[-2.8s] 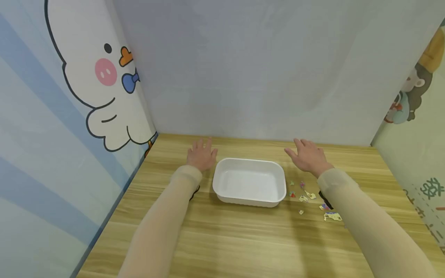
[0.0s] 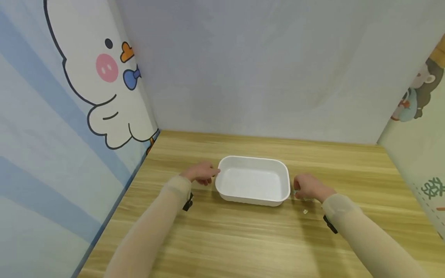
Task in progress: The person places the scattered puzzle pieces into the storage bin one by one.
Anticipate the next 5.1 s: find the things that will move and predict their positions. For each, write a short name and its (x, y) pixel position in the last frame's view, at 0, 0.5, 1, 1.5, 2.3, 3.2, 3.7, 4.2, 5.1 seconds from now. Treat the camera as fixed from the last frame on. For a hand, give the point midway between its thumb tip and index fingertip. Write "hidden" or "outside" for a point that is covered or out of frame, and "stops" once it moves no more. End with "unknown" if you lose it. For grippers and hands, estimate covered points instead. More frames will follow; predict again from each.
red and teal puzzle piece: (296, 194) (296, 193) (296, 194) (298, 193) (300, 174) (270, 162) (253, 164) (241, 168) (233, 173)
right hand: (288, 190) (288, 190) (288, 192) (289, 191) (292, 170) (263, 159) (247, 161) (236, 164) (229, 169)

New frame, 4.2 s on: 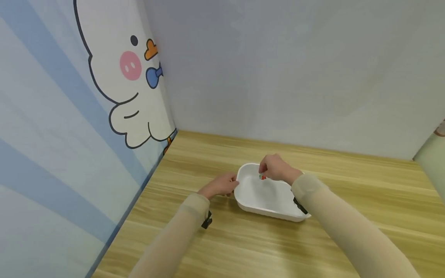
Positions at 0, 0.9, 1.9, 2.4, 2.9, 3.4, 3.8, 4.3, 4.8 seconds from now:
red and teal puzzle piece: (262, 177) (253, 182) (248, 182) stops
right hand: (257, 172) (248, 177) (244, 179) (245, 177) (262, 170) (289, 169) (308, 171) (322, 182) (323, 193)

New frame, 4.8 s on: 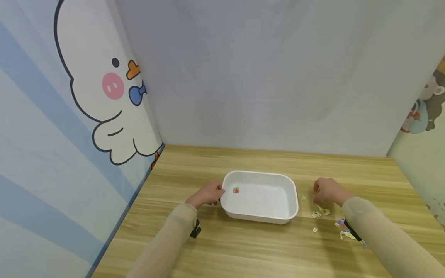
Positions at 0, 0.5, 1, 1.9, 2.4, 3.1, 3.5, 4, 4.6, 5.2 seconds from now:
pink and purple puzzle piece: hidden hidden hidden (313, 195) (313, 192) (298, 180) (280, 176) (273, 177) (267, 180) (257, 183)
right hand: (307, 193) (306, 195) (306, 194) (304, 190) (305, 185) (288, 174) (273, 170) (267, 171) (261, 176) (253, 181)

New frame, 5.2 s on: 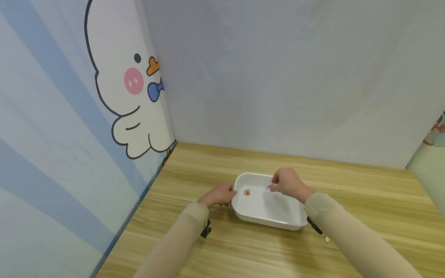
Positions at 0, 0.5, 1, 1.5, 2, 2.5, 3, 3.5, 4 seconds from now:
pink and purple puzzle piece: (270, 187) (263, 189) (258, 192) stops
right hand: (266, 184) (260, 188) (255, 189) (254, 189) (252, 188) (251, 189) (257, 186) (270, 179) (303, 184)

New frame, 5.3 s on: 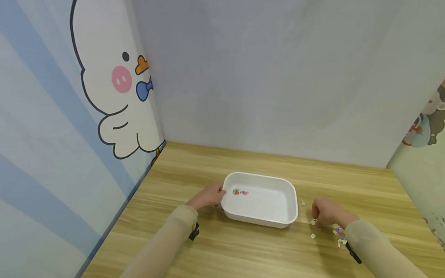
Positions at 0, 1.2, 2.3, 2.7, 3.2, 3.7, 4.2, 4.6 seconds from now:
pale yellow puzzle piece: (314, 222) (314, 219) (307, 198) (302, 193) (289, 188) (278, 186) (268, 186) (264, 188)
right hand: (307, 217) (307, 216) (302, 195) (296, 190) (283, 184) (274, 182) (265, 183) (261, 184)

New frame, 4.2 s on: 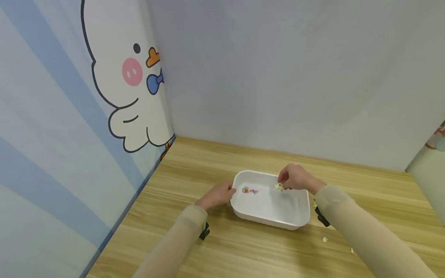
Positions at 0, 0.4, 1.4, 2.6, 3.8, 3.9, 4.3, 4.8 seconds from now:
pale yellow puzzle piece: (279, 186) (275, 187) (269, 192) (263, 193) stops
right hand: (276, 182) (271, 184) (266, 187) (262, 187) (270, 184) (269, 184) (263, 186) (298, 188)

